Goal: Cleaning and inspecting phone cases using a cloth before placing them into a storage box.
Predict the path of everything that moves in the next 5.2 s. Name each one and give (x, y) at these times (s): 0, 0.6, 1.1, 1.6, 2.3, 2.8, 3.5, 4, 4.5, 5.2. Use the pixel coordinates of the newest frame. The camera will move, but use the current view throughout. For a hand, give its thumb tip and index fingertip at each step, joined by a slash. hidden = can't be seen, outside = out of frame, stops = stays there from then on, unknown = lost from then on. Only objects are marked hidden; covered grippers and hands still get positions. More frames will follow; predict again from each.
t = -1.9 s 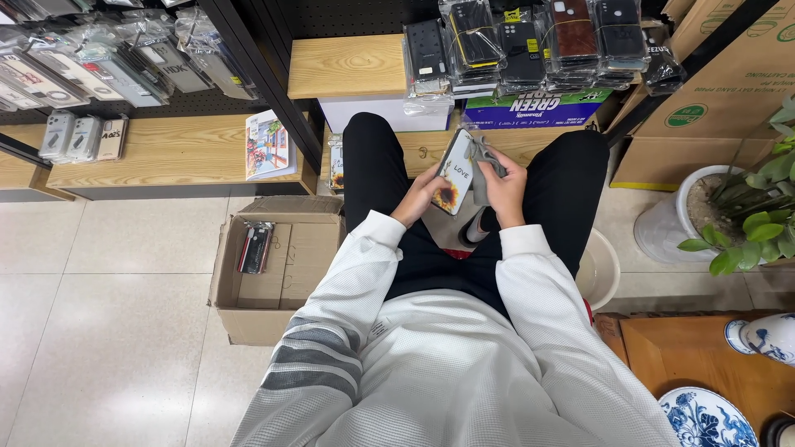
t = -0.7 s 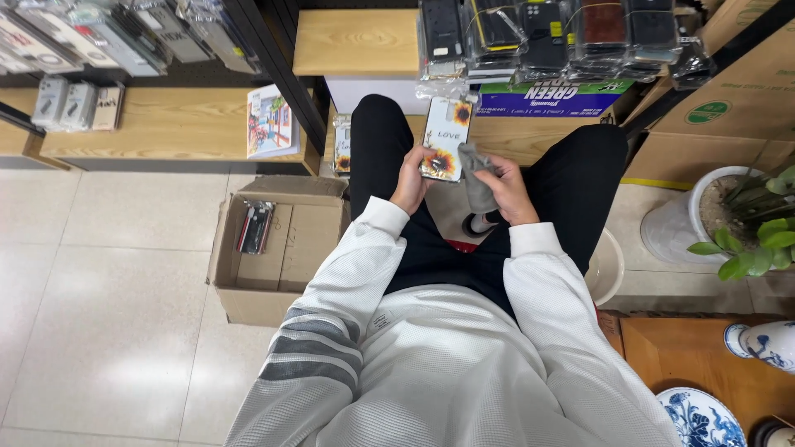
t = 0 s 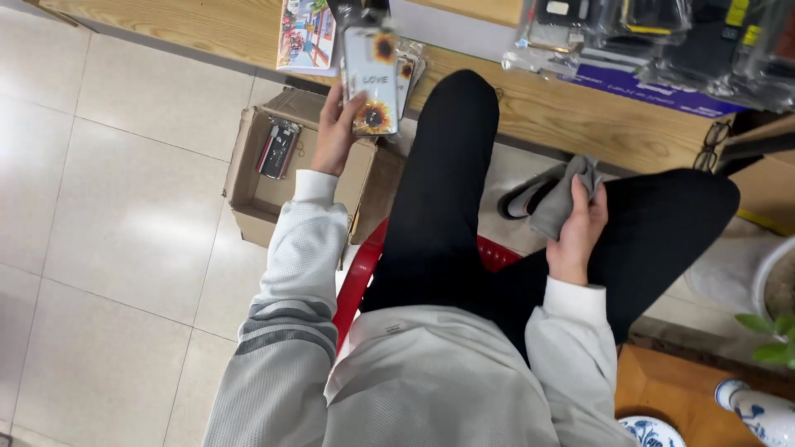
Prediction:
sunflower LOVE phone case: (371, 81) (391, 91) (405, 92) (415, 63) (390, 106) (331, 127) (304, 148) (301, 160) (308, 165) (305, 156)
bunch of wrapped sunflower phone cases: (406, 77) (406, 77) (395, 84) (410, 65) (382, 110) (325, 129) (299, 148) (296, 160) (303, 163) hidden
gray cleaning cloth: (563, 199) (549, 185) (543, 182) (539, 177) (538, 180) (535, 183) (538, 182) (529, 182) (529, 182) (551, 183)
left hand: (364, 96)/(360, 78) (384, 98)/(374, 88) (409, 102)/(379, 94) (410, 97)/(397, 70) (401, 116)/(402, 129) (342, 133)/(327, 138) (308, 155)/(303, 154) (289, 164)/(290, 191) (297, 178)/(294, 196) (407, 27)/(418, 31)
right hand: (579, 178)/(584, 165) (555, 164)/(557, 162) (550, 165)/(550, 165) (547, 159)/(548, 159) (545, 161)/(548, 161) (543, 162)/(546, 159) (544, 166)/(545, 166) (536, 167)/(538, 165) (535, 168)/(536, 164) (563, 162)/(564, 160)

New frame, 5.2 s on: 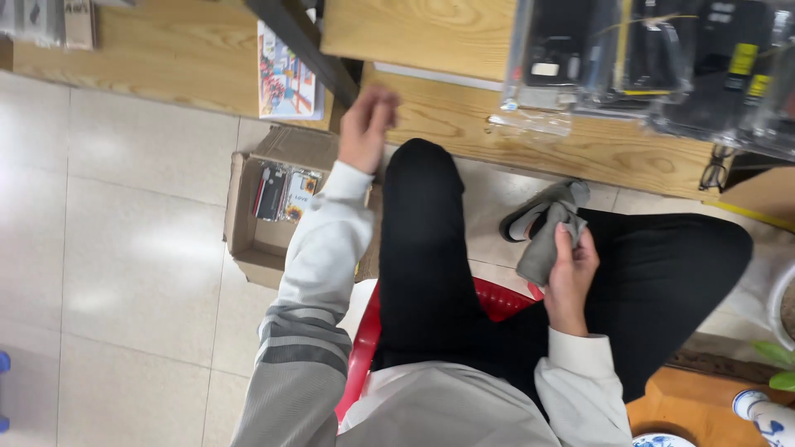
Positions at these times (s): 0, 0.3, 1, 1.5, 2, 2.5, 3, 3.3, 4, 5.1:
gray cleaning cloth: (549, 245) (559, 253) (564, 254) (560, 256) (562, 260) (562, 266) (566, 256) (535, 264) (510, 286) (511, 282)
black phone case in clear wrapper: (559, 37) (554, 28) (502, 8) outside outside (499, 221) (515, 229) (501, 232) (493, 222) (492, 213)
stack of wrapped phone cases with beige top: hidden (543, 52) (493, 27) (492, 19) stops
left hand: (384, 100)/(396, 101) (557, 55)/(499, 73) (506, 45)/(451, 37) (525, 44)/(461, 24) (543, 27)/(526, 7) (505, 180)/(507, 171) (518, 224)/(514, 193) (500, 230)/(491, 193) (481, 225)/(495, 203) (478, 211)/(491, 187)
right hand: (560, 224)/(561, 219) (572, 235)/(570, 228) (577, 236)/(574, 225) (575, 238)/(573, 227) (575, 245)/(578, 231) (577, 248)/(580, 239) (559, 248)/(563, 245) (531, 269)/(536, 259) (506, 286)/(501, 272) (510, 286)/(503, 267)

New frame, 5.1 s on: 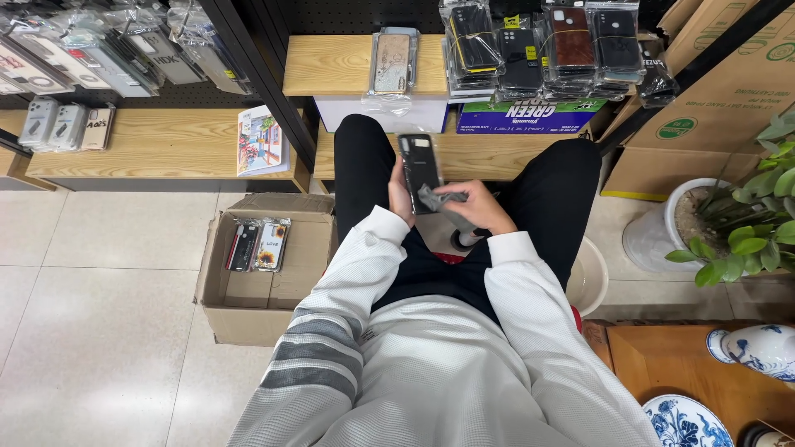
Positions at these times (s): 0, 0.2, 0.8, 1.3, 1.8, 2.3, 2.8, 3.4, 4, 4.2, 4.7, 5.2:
gray cleaning cloth: (442, 202) (444, 197) (446, 194) (462, 172) (454, 179) (441, 199) (454, 184) (453, 182) (446, 195) (442, 197) (442, 197) (455, 187)
black phone case in clear wrapper: (420, 171) (422, 171) (421, 171) (442, 188) (439, 186) (434, 178) (437, 187) (437, 181) (432, 179) (423, 174) (417, 172) (427, 174)
left hand: (405, 155)/(413, 149) (405, 153)/(418, 149) (404, 151)/(421, 148) (439, 166)/(457, 179) (435, 164)/(451, 174) (411, 156)/(436, 158) (418, 162)/(449, 168) (425, 157)/(432, 161) (417, 152)/(424, 157) (409, 153)/(413, 156) (396, 156)/(403, 160) (413, 154)/(422, 153)
right hand: (443, 208)/(432, 191) (443, 198)/(435, 182) (445, 194)/(438, 177) (461, 172)/(462, 156) (449, 181)/(447, 164) (440, 202)/(431, 185) (449, 185)/(447, 166) (452, 184)/(447, 167) (447, 196)/(438, 179) (443, 197)/(434, 181) (443, 200)/(436, 183) (450, 186)/(450, 169)

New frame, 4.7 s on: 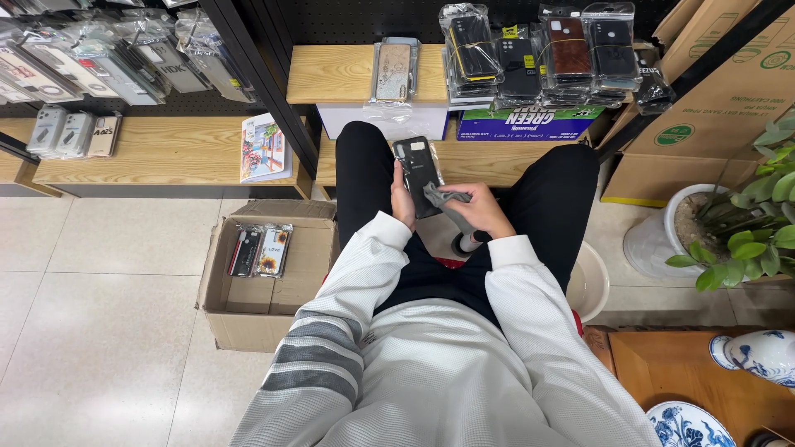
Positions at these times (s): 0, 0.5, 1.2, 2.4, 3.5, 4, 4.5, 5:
gray cleaning cloth: (443, 201) (457, 191) (453, 195) (483, 174) (464, 179) (442, 217) (459, 183) (463, 179)
black phone case in clear wrapper: (419, 176) (429, 179) (424, 178) (450, 193) (444, 198) (432, 176) (441, 184) (446, 191)
left hand: (399, 160)/(406, 165) (416, 158)/(424, 158) (403, 160)/(409, 154) (441, 166)/(467, 187) (432, 165)/(462, 189) (409, 158)/(443, 168) (442, 158)/(439, 164) (445, 168)/(443, 167)
right hand: (445, 204)/(438, 188) (452, 191)/(451, 173) (449, 196)/(446, 179) (479, 167)/(483, 155) (461, 178)/(460, 163) (440, 221)/(427, 206) (459, 185)/(454, 167) (463, 183)/(460, 166)

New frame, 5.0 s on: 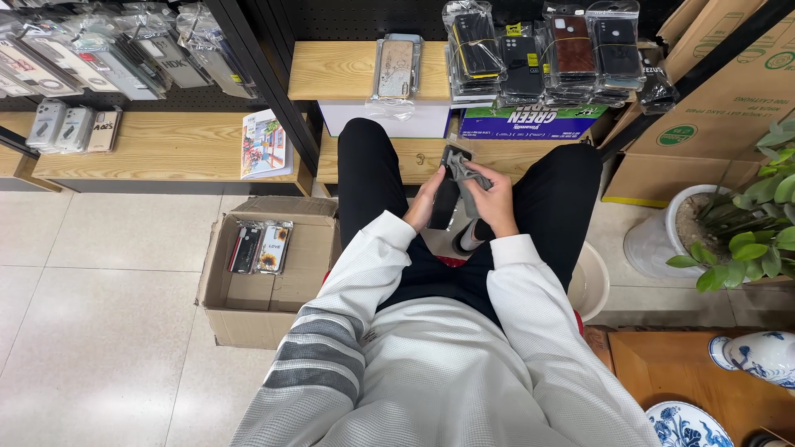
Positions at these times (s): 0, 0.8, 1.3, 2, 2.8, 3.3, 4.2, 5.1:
gray cleaning cloth: (465, 178) (463, 185) (481, 177) (472, 178) (473, 178) (478, 178) (476, 172) (448, 204)
left hand: (447, 166)/(444, 165) (437, 142)/(433, 150) (437, 161)/(434, 166) (422, 160)/(427, 161) (427, 161)/(444, 162) (424, 164)/(431, 166) (450, 172)/(465, 190) (437, 172)/(442, 162)
right hand: (465, 181)/(462, 164) (459, 182)/(458, 166) (478, 167)/(482, 152) (466, 174)/(468, 159) (466, 174)/(469, 160) (471, 169)/(475, 156) (471, 169)/(473, 155) (446, 207)/(439, 189)

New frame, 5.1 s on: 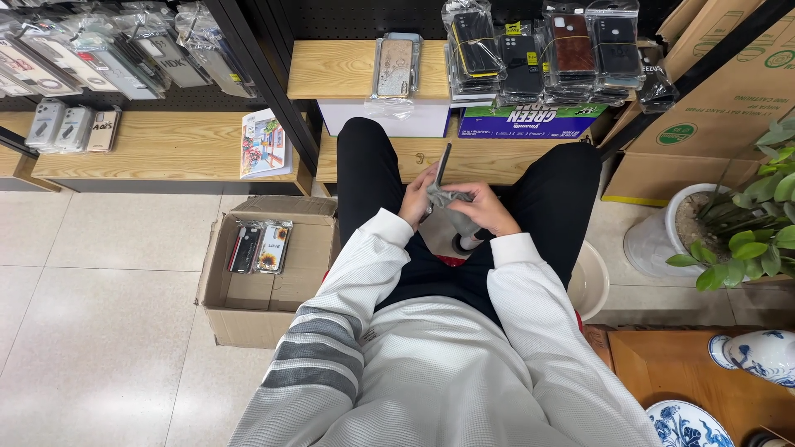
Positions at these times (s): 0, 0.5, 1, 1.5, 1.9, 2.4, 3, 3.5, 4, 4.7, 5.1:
gray cleaning cloth: (447, 202) (445, 202) (463, 182) (462, 182) (448, 195) (458, 185) (479, 175) (475, 175) (460, 186) (480, 171) (480, 171)
black phone case in clear wrapper: (440, 178) (438, 177) (442, 193) (443, 182) (428, 170) (434, 170) (447, 181) (442, 179) (423, 169) (454, 188) (453, 188)
left hand: (436, 171)/(441, 161) (435, 172)/(438, 160) (444, 159)/(462, 172) (438, 157)/(454, 163) (417, 153)/(433, 152) (428, 160)/(428, 157) (444, 174)/(445, 156) (439, 170)/(435, 154) (416, 160)/(407, 145) (459, 186)/(462, 168) (461, 188)/(465, 171)
right hand: (445, 206)/(438, 188) (443, 208)/(434, 189) (456, 180)/(456, 164) (456, 180)/(456, 164) (446, 198)/(440, 180) (453, 185)/(451, 169) (475, 165)/(480, 151) (469, 170)/(473, 155) (455, 180)/(458, 167) (476, 162)/(481, 149) (475, 165)/(480, 150)

